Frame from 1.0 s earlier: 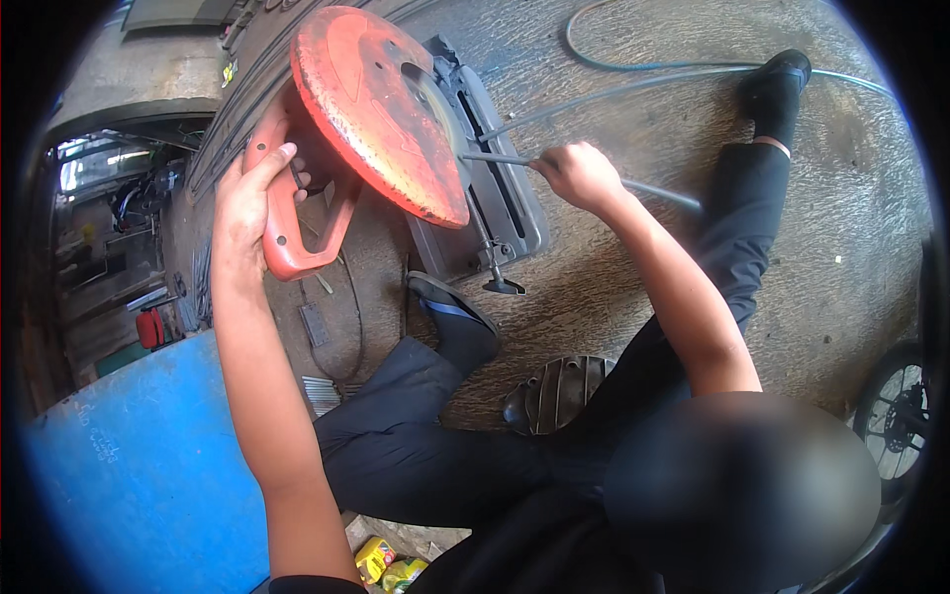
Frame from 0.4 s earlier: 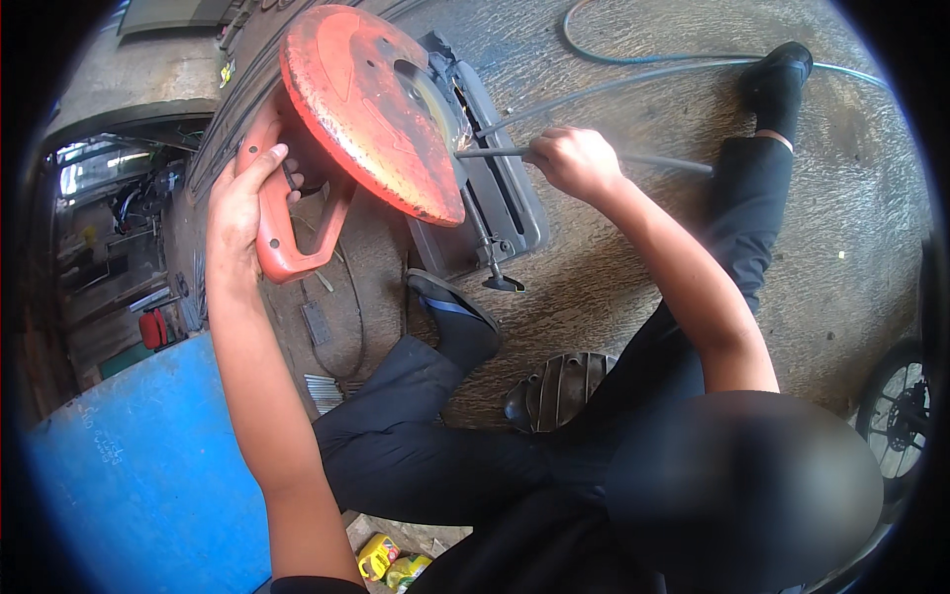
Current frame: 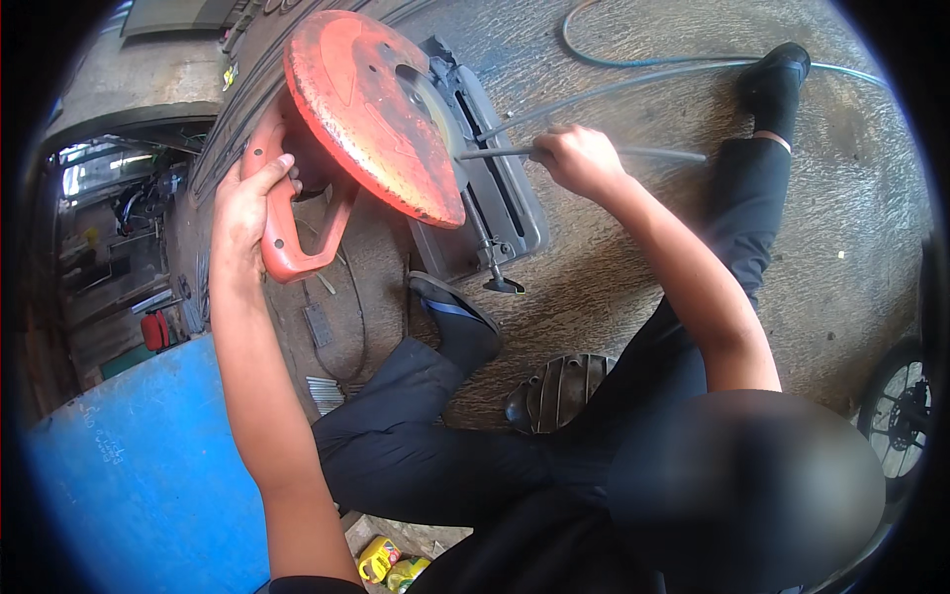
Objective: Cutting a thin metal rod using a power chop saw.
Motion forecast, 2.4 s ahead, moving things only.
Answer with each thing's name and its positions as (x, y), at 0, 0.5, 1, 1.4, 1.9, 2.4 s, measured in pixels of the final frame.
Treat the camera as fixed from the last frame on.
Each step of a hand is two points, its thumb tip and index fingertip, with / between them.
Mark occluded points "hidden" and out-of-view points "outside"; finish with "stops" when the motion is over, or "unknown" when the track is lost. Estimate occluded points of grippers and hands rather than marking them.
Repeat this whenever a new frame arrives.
short thin metal rod: (580, 150) (576, 124) (579, 120) (579, 142) (556, 202) (528, 229)
right hand: (537, 157)/(548, 156) (539, 138)/(537, 139) (538, 139)/(538, 138) (539, 157)/(555, 157) (526, 189)/(538, 201) (503, 209)/(515, 220)

